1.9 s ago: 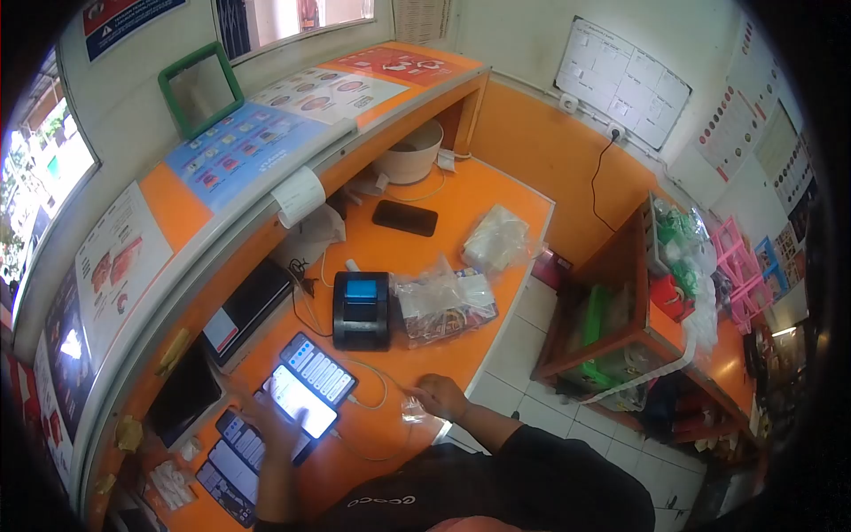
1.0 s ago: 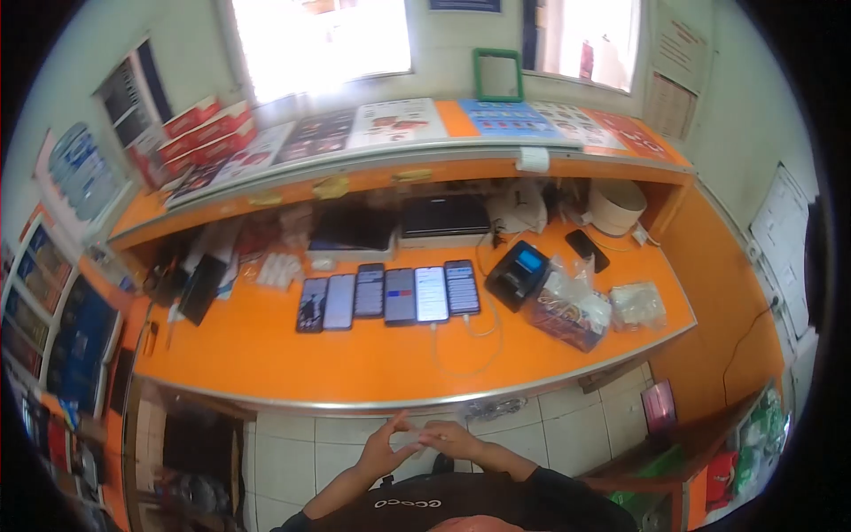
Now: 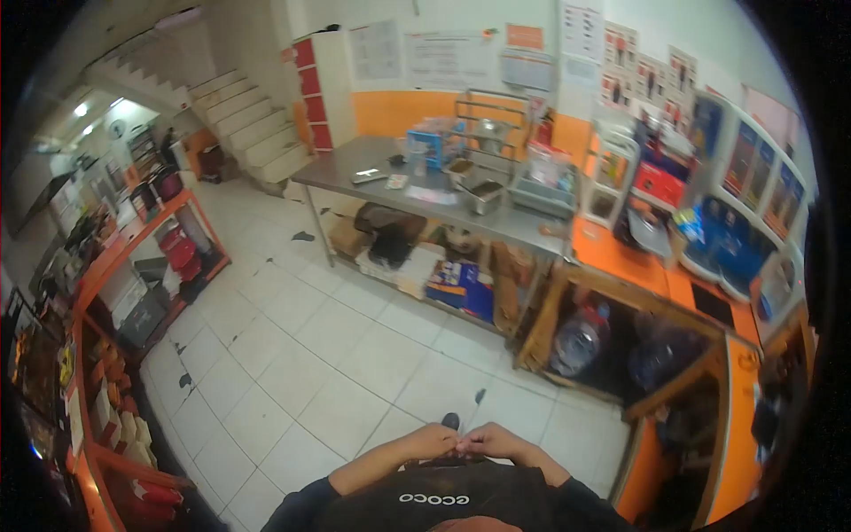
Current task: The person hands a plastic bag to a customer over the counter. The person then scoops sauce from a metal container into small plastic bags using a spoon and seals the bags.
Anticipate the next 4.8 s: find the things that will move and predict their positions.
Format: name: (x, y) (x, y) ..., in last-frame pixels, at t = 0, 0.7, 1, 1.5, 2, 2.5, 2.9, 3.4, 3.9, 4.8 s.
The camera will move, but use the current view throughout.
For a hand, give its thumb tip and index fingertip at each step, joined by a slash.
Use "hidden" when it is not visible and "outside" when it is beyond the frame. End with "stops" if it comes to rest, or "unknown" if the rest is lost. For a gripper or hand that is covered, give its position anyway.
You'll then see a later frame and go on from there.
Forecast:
small clear plastic bag: (459, 443) (347, 269) (382, 225) (421, 183) (453, 151) (462, 172) stops
left hand: (458, 442)/(452, 449) (354, 272)/(345, 272) (386, 232)/(384, 219) (462, 184)/(461, 173) (458, 155)/(456, 145) (462, 176)/(467, 169) stops
right hand: (462, 448)/(463, 454) (360, 265)/(369, 265) (386, 222)/(392, 228) (458, 184)/(458, 181) (465, 185)/(462, 179) (486, 176)/(488, 172) (482, 168)/(483, 167) (484, 176)/(484, 175) (487, 172)/(487, 169) (480, 170)/(480, 170)

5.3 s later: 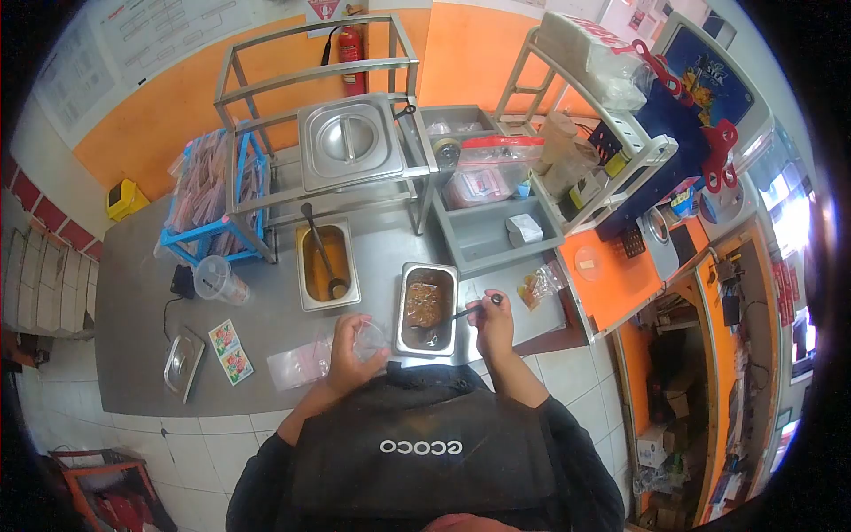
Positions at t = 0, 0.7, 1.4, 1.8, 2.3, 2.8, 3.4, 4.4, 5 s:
small clear plastic bag: (370, 339) (368, 338) (368, 335) (363, 334) (371, 324) (372, 322) (499, 441) hidden (670, 474)
left hand: (383, 350)/(367, 318) (381, 348)/(365, 317) (381, 345)/(365, 315) (381, 346)/(365, 314) (381, 336)/(370, 296) (387, 327)/(365, 292) (502, 446)/(512, 424) unknown
right hand: (486, 299)/(486, 292) (458, 315)/(457, 307) (489, 300)/(489, 292) (491, 306)/(489, 301) (507, 309)/(505, 305) (506, 314)/(507, 309) (531, 423)/(532, 414) unknown

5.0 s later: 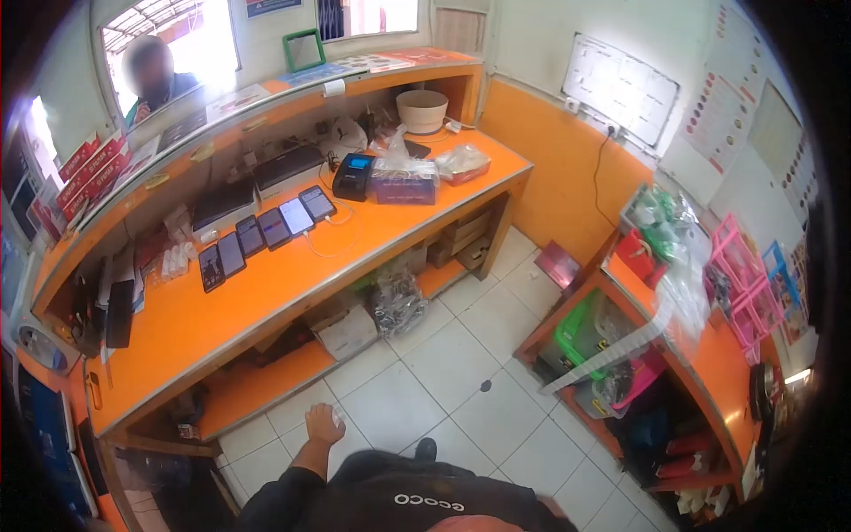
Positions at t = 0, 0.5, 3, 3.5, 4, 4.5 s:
small clear plastic bag: (336, 418) hidden hidden (365, 516) outside hidden
left hand: (339, 422)/(331, 413) (298, 406)/(286, 407) (370, 462)/(375, 475) (359, 508)/(363, 523) outside unknown
right hand: (509, 482)/(514, 479) (384, 242)/(381, 235) (232, 54)/(229, 53) (243, 443)/(243, 448) outside unknown

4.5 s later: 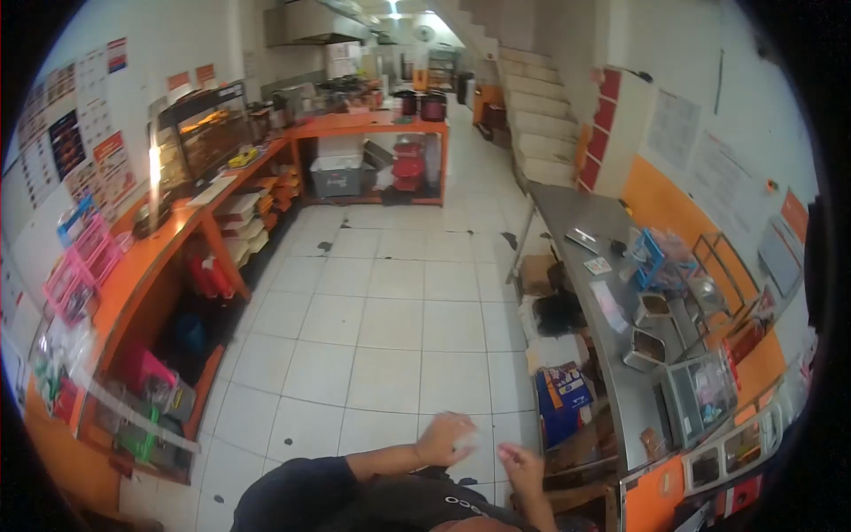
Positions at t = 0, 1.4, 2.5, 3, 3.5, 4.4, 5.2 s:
small clear plastic bag: (465, 442) (623, 296) (638, 297) stops
black long-handled sauce spoon: hidden (661, 329) (655, 326) (654, 349) (649, 370) (655, 331) (652, 363)
left hand: (467, 448)/(474, 429) (622, 304)/(625, 291) (635, 304)/(647, 292) (633, 301)/(645, 288) (633, 303)/(644, 291) stops
right hand: (504, 455)/(507, 447) (659, 336)/(661, 333) (655, 333)/(657, 333) (665, 355)/(668, 359) (661, 382)/(663, 388) (658, 334)/(662, 335) (665, 374)/(666, 380)

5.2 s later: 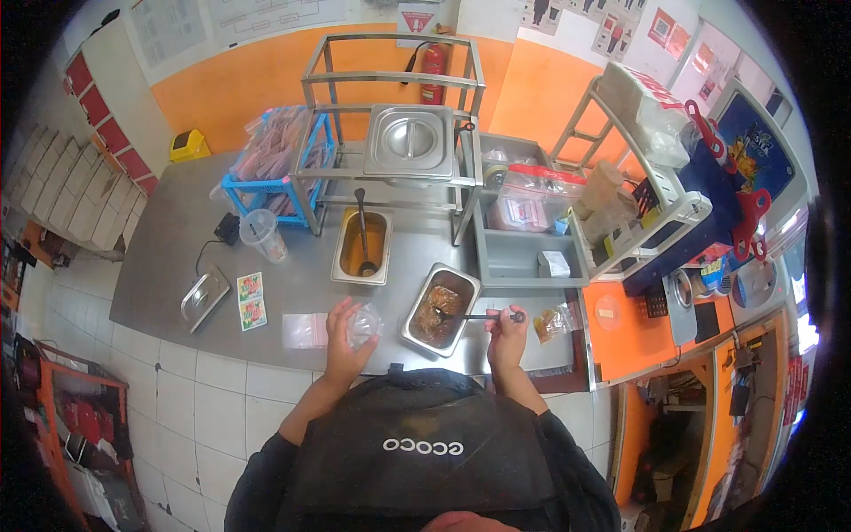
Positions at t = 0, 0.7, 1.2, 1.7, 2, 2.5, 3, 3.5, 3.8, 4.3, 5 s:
small clear plastic bag: (363, 323) (364, 326) (365, 326) (361, 326) (362, 323) (371, 322) (384, 316) (416, 302) (434, 297) stops
black long-handled sauce spoon: (472, 317) (484, 319) (463, 321) (444, 327) (463, 317) (479, 317) (484, 313) (513, 283) (507, 281) (496, 292) (449, 325)
left hand: (374, 338)/(359, 307) (377, 339)/(361, 309) (378, 339)/(361, 310) (372, 341)/(355, 312) (372, 338)/(353, 309) (383, 333)/(368, 302) (399, 324)/(386, 291) (428, 317)/(414, 283) (444, 311)/(431, 278) stops
right hand: (506, 312)/(510, 306) (517, 313)/(523, 308) (482, 314)/(488, 304) (457, 319)/(459, 308) (496, 307)/(500, 301) (516, 311)/(519, 307) (519, 311)/(522, 307) (574, 281)/(580, 271) (582, 271)/(589, 255) (538, 291)/(551, 272) (476, 367)/(468, 362)

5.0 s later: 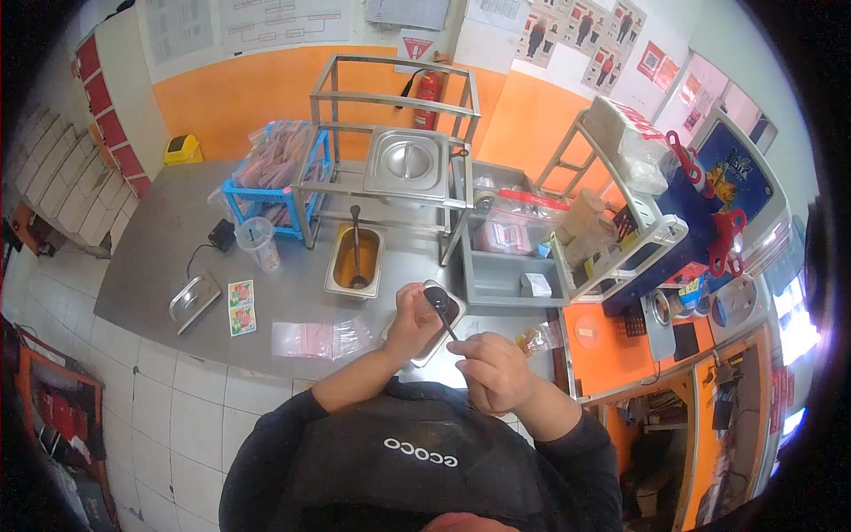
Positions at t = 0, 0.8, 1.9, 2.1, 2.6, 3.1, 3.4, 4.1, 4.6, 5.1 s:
small clear plastic bag: (428, 310) (426, 316) (423, 321) (420, 326) (422, 332) (427, 336) (427, 338) (444, 333) (523, 347) (532, 346)
black long-handled sauce spoon: (448, 323) (471, 285) stops
left hand: (437, 319)/(422, 288) (439, 331)/(420, 302) (426, 328)/(413, 305) (410, 312)/(409, 305) (410, 310)/(411, 308) (422, 320)/(422, 315) (429, 331)/(428, 328) (395, 306)/(392, 305) (330, 337)/(313, 312) (331, 345)/(320, 314)
right hand: (470, 366)/(464, 358) (421, 346)/(424, 321) (434, 335)/(436, 323) (443, 329)/(447, 322) (432, 338)/(434, 330) (443, 338)/(444, 334) (438, 340)/(439, 335) (460, 338)/(461, 336) (536, 348)/(538, 348) (543, 337)/(550, 332)

